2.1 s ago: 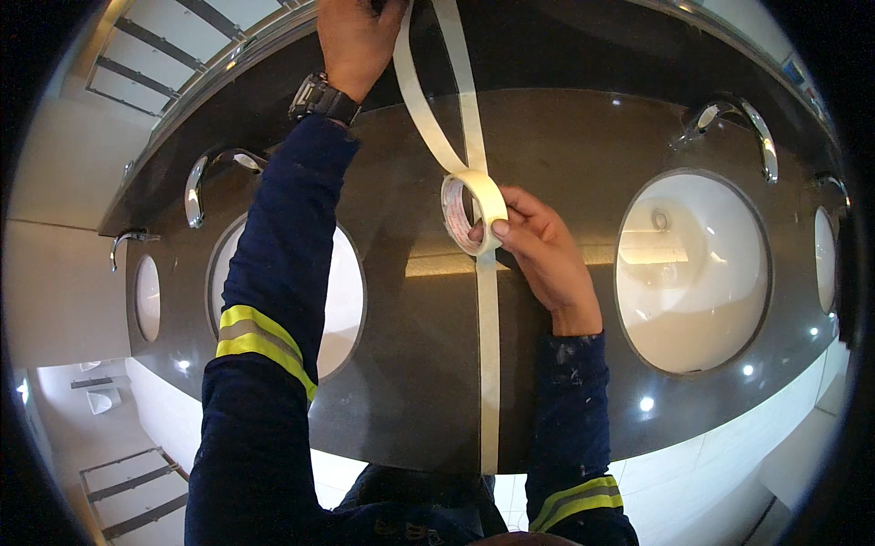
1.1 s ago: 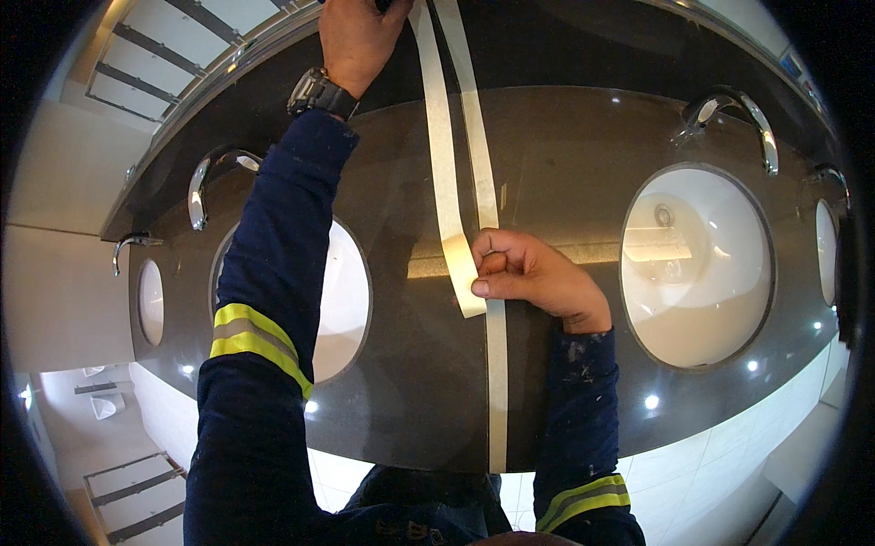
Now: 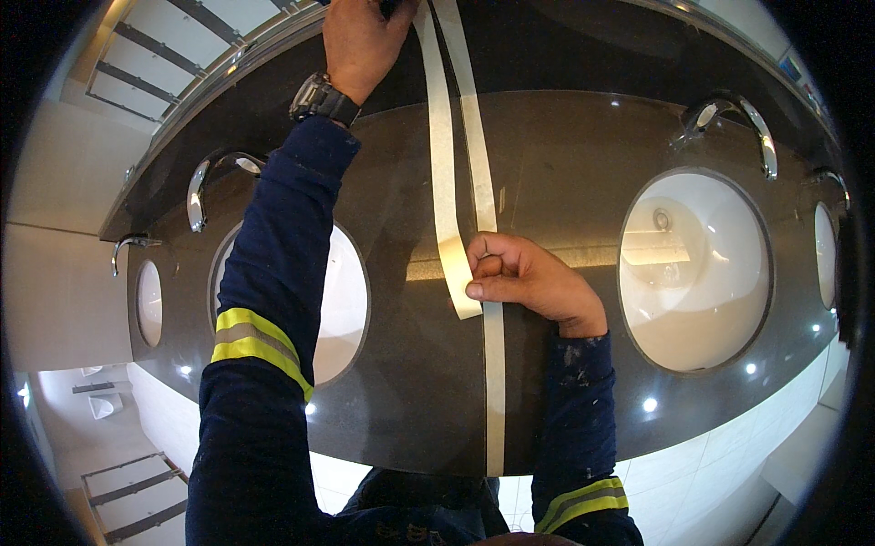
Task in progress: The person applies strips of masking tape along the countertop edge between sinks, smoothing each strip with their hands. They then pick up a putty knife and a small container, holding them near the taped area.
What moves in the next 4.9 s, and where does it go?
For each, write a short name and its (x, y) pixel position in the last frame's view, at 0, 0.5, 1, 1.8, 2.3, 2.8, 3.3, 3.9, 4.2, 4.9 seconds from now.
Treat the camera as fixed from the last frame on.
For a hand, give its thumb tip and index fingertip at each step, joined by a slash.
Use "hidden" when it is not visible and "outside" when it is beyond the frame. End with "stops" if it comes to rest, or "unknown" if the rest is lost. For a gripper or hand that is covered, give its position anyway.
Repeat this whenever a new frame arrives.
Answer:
roll of cream masking tape: (459, 277) (457, 277) (456, 277) (452, 279) (452, 279) (451, 280) (457, 276) (458, 262) (453, 248) (449, 264)
left hand: outside outside outside outside outside (401, 4)/outside (400, 5)/outside (411, 6)/outside (420, 9)/outside (410, 12)/outside
right hand: (465, 289)/(463, 278) (463, 289)/(461, 278) (461, 290)/(461, 279) (456, 293)/(457, 281) (454, 293)/(457, 282) (453, 295)/(456, 284) (463, 289)/(461, 274) (470, 271)/(466, 254) (461, 257)/(459, 241) (459, 269)/(455, 257)

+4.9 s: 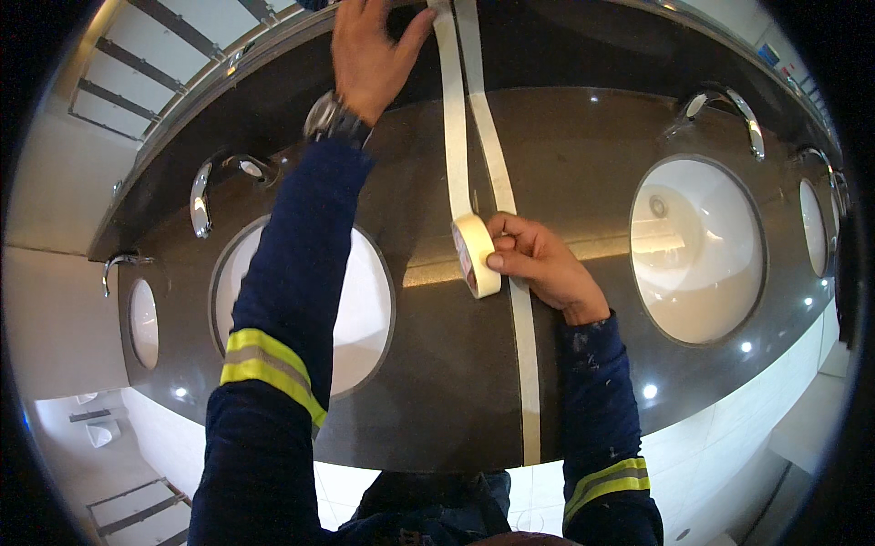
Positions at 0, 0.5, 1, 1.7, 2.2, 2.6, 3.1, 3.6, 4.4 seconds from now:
roll of cream masking tape: (476, 255) (486, 278) (504, 288) (495, 261) stops
left hand: (429, 9)/outside (425, 7)/(435, 10) (403, 7)/(418, 6) outside outside outside outside outside outside
right hand: (487, 259)/(481, 248) (496, 283)/(488, 271) (525, 302)/(514, 286) (503, 271)/(499, 258) (499, 272)/(491, 261) (496, 274)/(490, 261) (497, 266)/(491, 256) (491, 271)/(486, 260) (497, 269)/(493, 256)

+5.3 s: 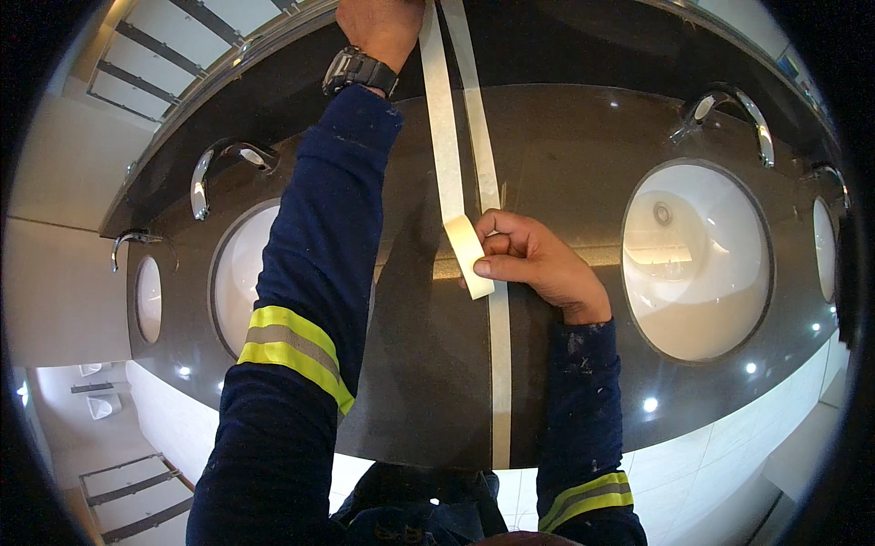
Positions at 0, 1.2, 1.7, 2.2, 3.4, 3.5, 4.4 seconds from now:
roll of cream masking tape: (469, 257) (473, 256) (478, 272) (476, 264) (481, 244) stops
left hand: outside outside/(426, 11) outside outside outside outside outside
right hand: (473, 264)/(473, 255) (483, 266)/(475, 252) (485, 285)/(484, 272) (479, 275)/(476, 261) (486, 250)/(486, 239) (487, 250)/(489, 238) (491, 251)/(487, 231)

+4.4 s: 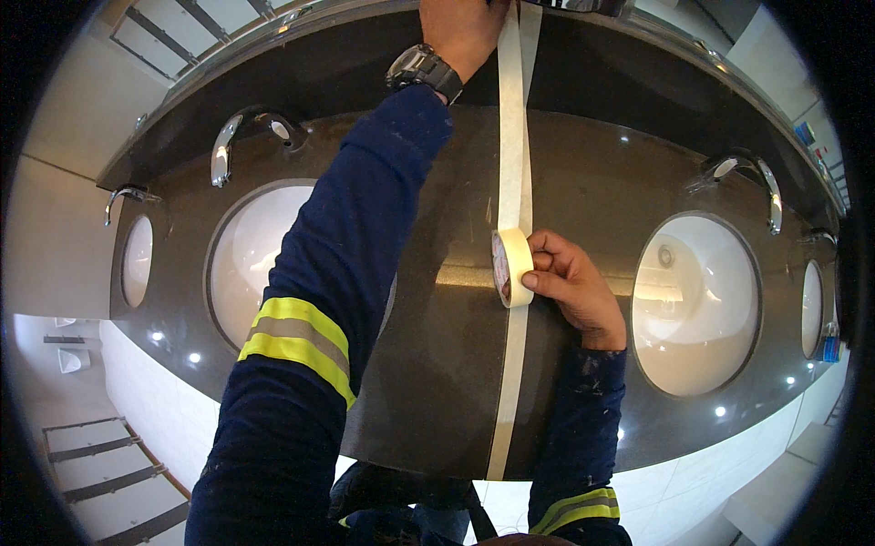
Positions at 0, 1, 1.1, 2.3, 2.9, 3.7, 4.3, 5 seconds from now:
roll of cream masking tape: (511, 268) (509, 272) (508, 272) (512, 252) (496, 248) (492, 222) (492, 174) (497, 257)
left hand: outside (479, 3)/outside (475, 6)/outside (502, 10)/(497, 2) (497, 13)/outside (501, 96)/(494, 89) (502, 90)/(494, 86) (494, 91)/(487, 92)
right hand: (520, 277)/(518, 257) (516, 280)/(516, 264) (514, 280)/(514, 264) (495, 265)/(512, 259) (510, 251)/(539, 245) (487, 259)/(499, 243) (493, 176)/(493, 178) (497, 249)/(497, 258)

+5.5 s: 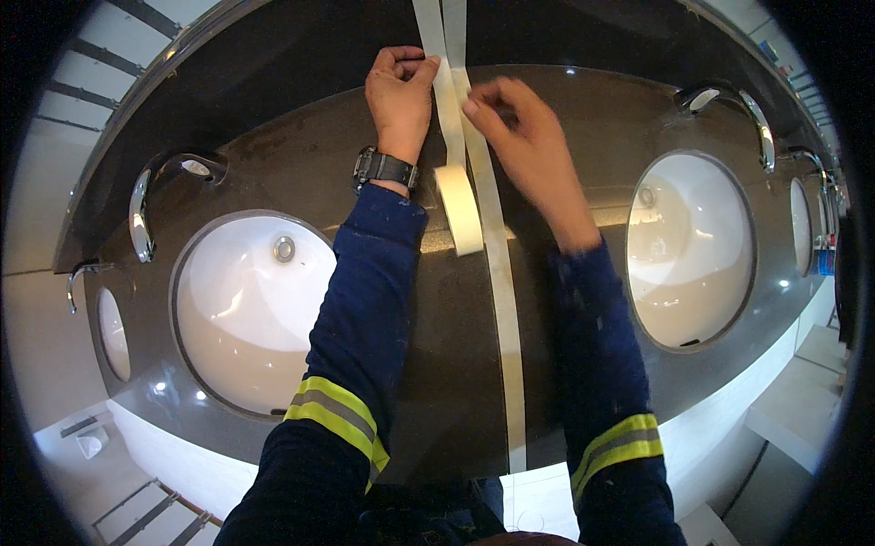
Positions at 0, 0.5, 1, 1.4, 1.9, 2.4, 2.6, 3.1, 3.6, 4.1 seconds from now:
roll of cream masking tape: (458, 210) (429, 206) (488, 221) (442, 167) (469, 173) (478, 171) (475, 168) (471, 165) stops
left hand: (434, 58)/(422, 57) (414, 74)/(397, 66) (505, 259)/(460, 182) (440, 158)/(405, 115) (467, 176)/(441, 133) (483, 183)/(456, 135) (481, 181)/(451, 133) (476, 181)/(446, 131) (474, 177)/(440, 126) (473, 177)/(438, 128)
right hand: (468, 104)/(473, 102) (435, 92)/(431, 82) (435, 97)/(432, 85) (437, 86)/(434, 72) (440, 85)/(431, 76) (435, 78)/(428, 73) (436, 75)/(429, 72) (436, 72)/(427, 69) (439, 71)/(428, 65) (445, 71)/(426, 63)

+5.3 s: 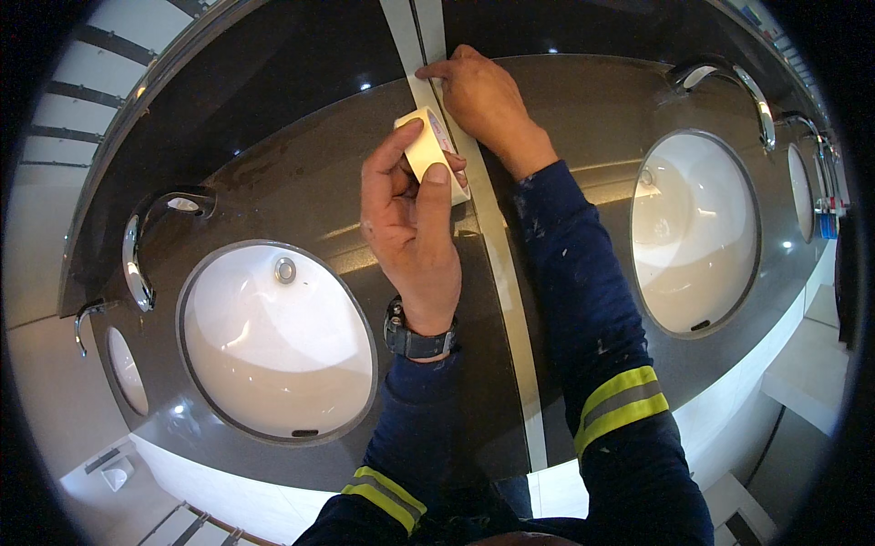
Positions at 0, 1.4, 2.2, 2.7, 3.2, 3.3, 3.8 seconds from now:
roll of cream masking tape: (432, 154) (433, 164) (533, 444) (529, 498) (524, 490) (530, 488) (522, 487)
left hand: (432, 166)/(410, 123) (410, 171)/(403, 140) (374, 114)/(419, 80) (380, 103)/(407, 68) (422, 110)/(417, 73) (421, 108)/(416, 70) (422, 105)/(412, 65)
right hand: (449, 77)/(423, 70) (432, 214)/(448, 180) (530, 453)/(519, 447) (531, 503)/(525, 503) (528, 490)/(519, 494) stops

